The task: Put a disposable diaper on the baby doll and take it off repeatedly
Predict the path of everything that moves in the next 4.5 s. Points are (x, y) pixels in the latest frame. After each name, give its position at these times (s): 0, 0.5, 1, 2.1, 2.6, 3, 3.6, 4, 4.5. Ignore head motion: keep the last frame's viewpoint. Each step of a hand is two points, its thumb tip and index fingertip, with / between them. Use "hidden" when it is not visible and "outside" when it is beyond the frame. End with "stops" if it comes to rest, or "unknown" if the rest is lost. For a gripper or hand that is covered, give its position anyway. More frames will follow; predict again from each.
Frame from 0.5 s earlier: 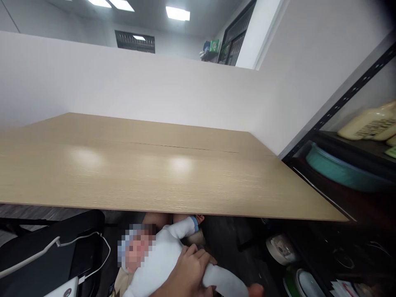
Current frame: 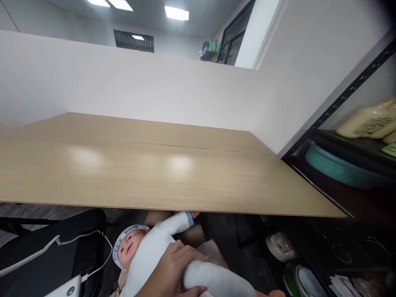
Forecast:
baby doll in white outfit: (162, 266) (160, 272) (160, 273) (158, 277) (170, 276) (177, 213) (179, 179) (177, 160) (176, 146)
white disposable diaper: hidden (195, 241) (195, 234) (199, 222) (199, 222) (199, 222) (199, 222) (199, 222) hidden
left hand: (203, 295)/(208, 263) outside/(209, 280) outside/(209, 277) unknown

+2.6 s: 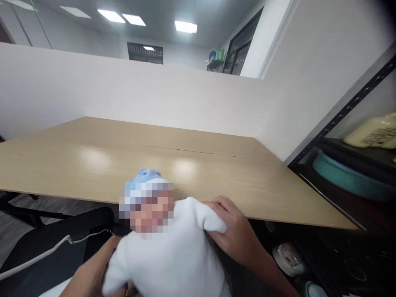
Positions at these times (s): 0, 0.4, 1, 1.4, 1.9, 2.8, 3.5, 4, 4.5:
baby doll in white outfit: (176, 268) (183, 214) (184, 183) (183, 164) (182, 151) (182, 147) stops
right hand: (209, 222)/(199, 209) (209, 198)/(209, 194) (208, 179)/(211, 180) (203, 162)/(207, 163) (199, 150)/(204, 151) (206, 150)/(207, 146) (208, 148)/(209, 147) (210, 149)/(211, 147) (212, 150)/(211, 149)

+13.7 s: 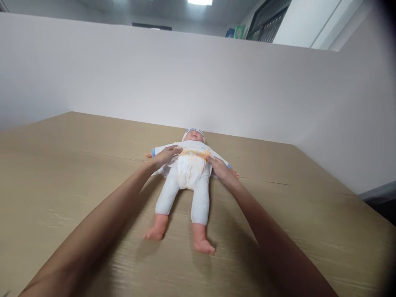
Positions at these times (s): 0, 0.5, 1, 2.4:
white disposable diaper: (191, 169) (191, 174) (192, 191) (190, 197)
left hand: (186, 149)/(182, 153) (185, 151)/(184, 157) (168, 148)/(171, 158) (212, 192)/(209, 177)
right hand: (206, 154)/(202, 158) (204, 160)/(199, 161) (222, 179)/(221, 181) (223, 194)/(230, 203)

